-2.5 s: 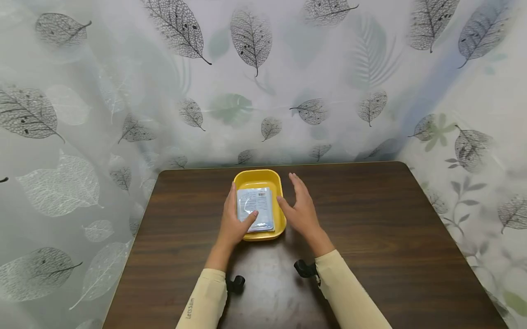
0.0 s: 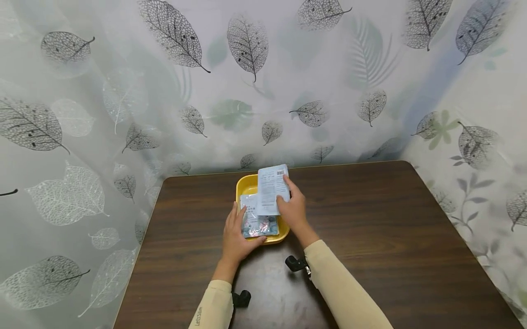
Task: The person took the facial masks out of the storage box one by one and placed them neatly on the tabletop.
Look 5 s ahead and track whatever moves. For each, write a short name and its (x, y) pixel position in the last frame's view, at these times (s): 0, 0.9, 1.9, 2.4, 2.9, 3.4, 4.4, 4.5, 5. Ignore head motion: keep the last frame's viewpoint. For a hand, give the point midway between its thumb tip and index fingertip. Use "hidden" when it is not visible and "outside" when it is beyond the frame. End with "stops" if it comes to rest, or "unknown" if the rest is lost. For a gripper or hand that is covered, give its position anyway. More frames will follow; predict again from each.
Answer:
pale blue mask packet with printed text: (273, 190) (308, 198) stops
right hand: (284, 186) (321, 193) (319, 198) (320, 197) (326, 185) (298, 170) (265, 200) stops

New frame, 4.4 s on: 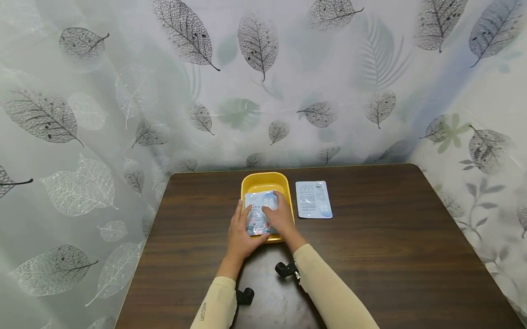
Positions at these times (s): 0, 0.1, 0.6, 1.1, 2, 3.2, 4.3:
blue floral mask packet: (261, 213) (262, 213) (261, 214) (259, 213) (257, 212) (270, 191) (319, 161)
right hand: (270, 199) (271, 199) (268, 200) (264, 203) (259, 207) (275, 188) (331, 158)

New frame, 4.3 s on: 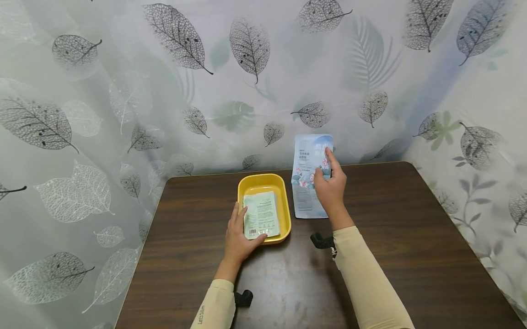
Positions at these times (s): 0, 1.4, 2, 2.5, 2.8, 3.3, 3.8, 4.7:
blue floral mask packet: (312, 162) (334, 201) stops
right hand: (324, 158) (347, 197) (347, 198) (347, 198) (348, 197) (357, 188) (339, 169) (272, 194)

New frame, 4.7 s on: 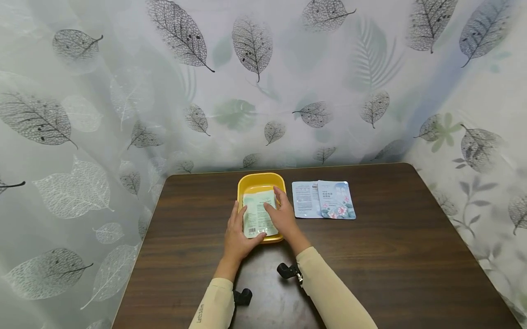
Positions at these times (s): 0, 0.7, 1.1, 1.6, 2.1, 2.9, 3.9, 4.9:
light green mask packet: (260, 214) (259, 214) (259, 214) (257, 213) (257, 212) (265, 199) (320, 167) (361, 195)
right hand: (273, 193) (268, 198) (266, 202) (262, 205) (261, 207) (270, 193) (329, 160) (373, 190)

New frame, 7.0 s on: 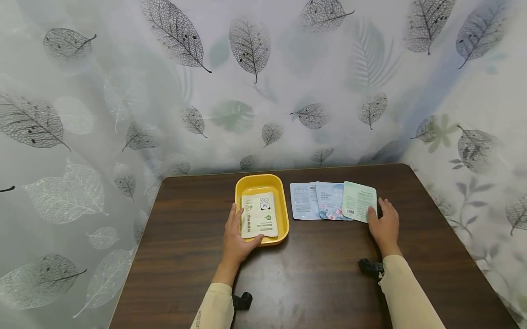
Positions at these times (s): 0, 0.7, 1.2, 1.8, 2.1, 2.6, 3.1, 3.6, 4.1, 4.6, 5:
cream mask packet with cartoon face: (259, 215) (259, 215) (259, 215) (257, 215) (256, 215) (254, 213) (254, 212) (254, 212) (258, 203) (275, 190) (297, 187)
right hand: (380, 203) (357, 184) (295, 179) (265, 198) (263, 203) (259, 205) (260, 205) (261, 204) (269, 198) (290, 183) (313, 181)

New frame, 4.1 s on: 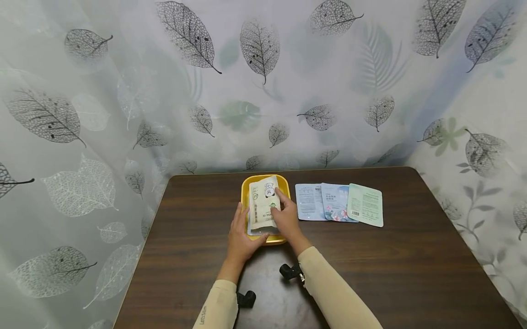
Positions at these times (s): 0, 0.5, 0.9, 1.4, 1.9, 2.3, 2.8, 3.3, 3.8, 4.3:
cream mask packet with cartoon face: (264, 203) (281, 190) (303, 188) (317, 214) (314, 226) (313, 229) stops
right hand: (275, 198) (297, 184) (319, 182) (331, 206) (327, 221) (325, 225) stops

